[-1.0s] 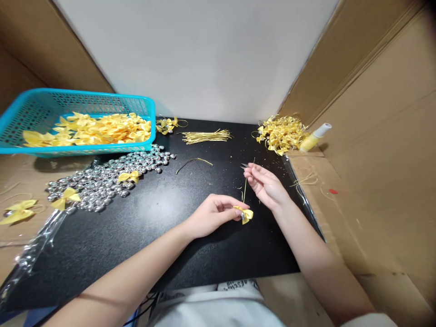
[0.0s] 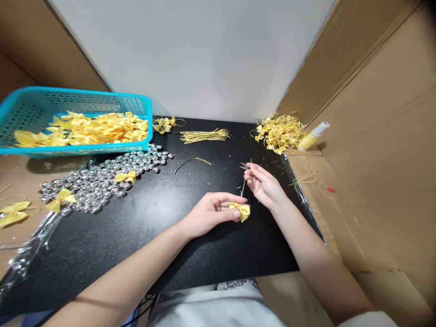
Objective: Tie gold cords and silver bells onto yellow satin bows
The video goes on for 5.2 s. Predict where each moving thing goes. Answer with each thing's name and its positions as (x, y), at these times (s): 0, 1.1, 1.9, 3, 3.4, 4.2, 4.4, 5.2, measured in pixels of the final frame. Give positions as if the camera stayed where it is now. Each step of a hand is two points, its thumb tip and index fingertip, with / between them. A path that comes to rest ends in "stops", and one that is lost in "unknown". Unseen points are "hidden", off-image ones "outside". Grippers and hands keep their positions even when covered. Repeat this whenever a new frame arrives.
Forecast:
yellow satin bow with silver bell and gold cord: (240, 211) (234, 211) (232, 206) (239, 209) (239, 217) (231, 213) (234, 216) (226, 216)
left hand: (243, 216)/(246, 202) (241, 215)/(243, 207) (238, 215)/(235, 195) (240, 214)/(242, 204) (240, 227)/(243, 220) (233, 221)/(229, 211) (232, 225)/(230, 212) (181, 170)/(173, 168)
right hand: (246, 165)/(249, 165) (242, 171)/(245, 170) (244, 170)/(246, 168) (245, 168)/(247, 167) (241, 170)/(245, 170) (239, 170)/(242, 172) (230, 175)/(232, 178) (212, 165)/(214, 163)

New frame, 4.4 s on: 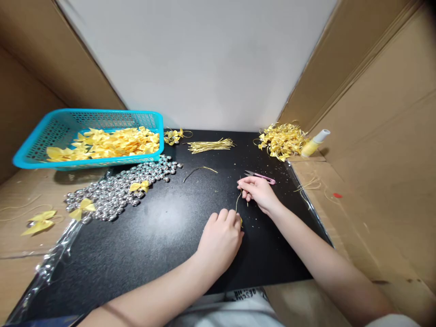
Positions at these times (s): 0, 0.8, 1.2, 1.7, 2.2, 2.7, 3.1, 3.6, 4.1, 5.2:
gold cord: (200, 167) (202, 168) (197, 171) (218, 169) (220, 178) (220, 185) (220, 190) (221, 191) (221, 195) (222, 196)
left hand: (240, 231)/(237, 219) (189, 179)/(182, 176) (187, 172)/(187, 176) (214, 179)/(213, 184) (217, 181)/(214, 183) (222, 184)/(219, 182) (225, 186)/(222, 182) (223, 184)/(220, 180) (226, 185)/(223, 182) (226, 187)/(223, 182)
right hand: (236, 182)/(238, 185) (219, 173)/(220, 171) (202, 167)/(204, 164) (225, 180)/(227, 182) (224, 186)/(230, 188) (228, 185)/(235, 188) (228, 181)/(236, 182) (229, 180)/(237, 183) (227, 181)/(235, 184) (227, 182)/(234, 186)

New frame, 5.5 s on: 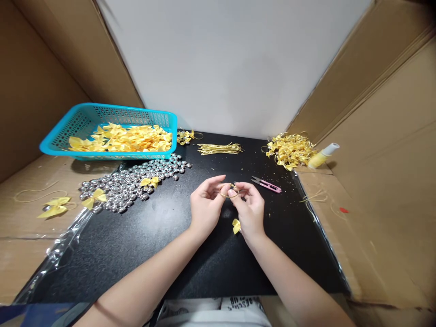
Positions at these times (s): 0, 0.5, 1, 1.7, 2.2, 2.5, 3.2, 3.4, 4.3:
yellow satin bow with silver bell and gold cord: (237, 226) (237, 226) (237, 226) (240, 223) (242, 214) (246, 212) (247, 211) (247, 214) (246, 207)
gold cord: (228, 195) (231, 199) (241, 192) (244, 232) (249, 226) (253, 222) (251, 228) stops
left hand: (231, 187)/(226, 179) (230, 189)/(227, 181) (236, 218)/(229, 217) (238, 226)/(235, 226) (245, 219)/(244, 218) (246, 216)/(248, 220) (243, 217)/(243, 223) (247, 214)/(243, 217) (249, 215)/(243, 214)
right hand: (230, 190)/(236, 187) (233, 187)/(230, 189) (242, 185)/(240, 189) (244, 221)/(242, 227) (248, 213)/(246, 219) (249, 212)/(247, 219) (250, 214)/(248, 218) (250, 215)/(248, 220) (253, 213)/(251, 218)

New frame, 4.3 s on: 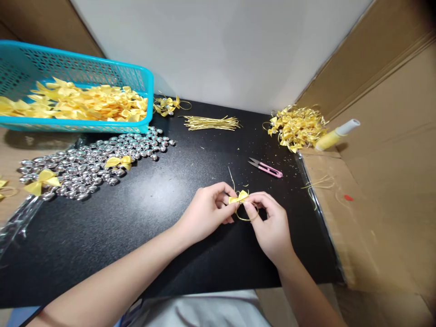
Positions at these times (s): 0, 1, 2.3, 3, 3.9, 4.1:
yellow satin bow with silver bell and gold cord: (238, 198) (240, 201) (238, 204) (239, 203) (234, 210) (236, 208)
gold cord: (247, 219) (245, 221) (244, 225) (241, 222) (239, 211) (239, 204)
left hand: (242, 205)/(236, 203) (242, 209)/(242, 207) (238, 211)/(230, 222) (237, 210)/(227, 223) (238, 212)/(230, 226) (237, 209)/(235, 222)
right hand: (247, 202)/(245, 207) (245, 204)/(244, 207) (243, 207)/(241, 211) (246, 207)/(249, 210) (240, 205)/(239, 215) (240, 201)/(241, 212)

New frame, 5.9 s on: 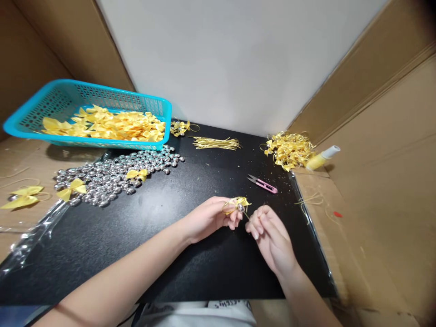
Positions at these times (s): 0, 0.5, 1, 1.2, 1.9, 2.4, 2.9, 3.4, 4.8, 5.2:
yellow satin bow with silver bell and gold cord: (238, 205) (246, 219) (244, 217) (241, 209) (241, 209) (242, 213) stops
gold cord: (247, 216) (233, 228) (230, 224) (226, 216) (225, 215) (226, 219) (233, 215) stops
left hand: (241, 208)/(235, 222) (245, 222)/(238, 239) (247, 222)/(241, 244) (241, 211)/(237, 232) (240, 212)/(234, 232) (245, 214)/(236, 236) (243, 216)/(235, 234) (243, 217)/(232, 235) (242, 214)/(231, 232) (242, 214)/(230, 232)
right hand: (261, 213)/(260, 222) (238, 210)/(239, 211) (259, 189)/(259, 197) (261, 211)/(259, 215) (257, 219)/(256, 224) (259, 218)/(259, 225) (257, 217)/(257, 225) (253, 216)/(253, 225) stops

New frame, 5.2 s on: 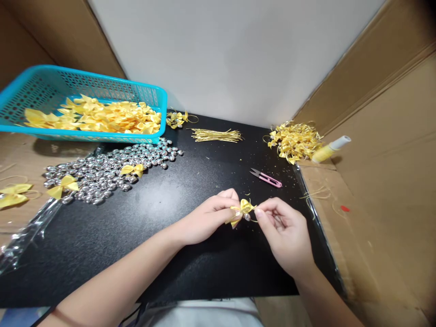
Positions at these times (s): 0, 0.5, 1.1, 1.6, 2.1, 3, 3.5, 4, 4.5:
right hand: (256, 210)/(256, 221) (258, 212)/(258, 221) (253, 209)/(253, 219) (252, 209)/(251, 217) (248, 211)/(248, 215) (259, 205)/(259, 217) stops

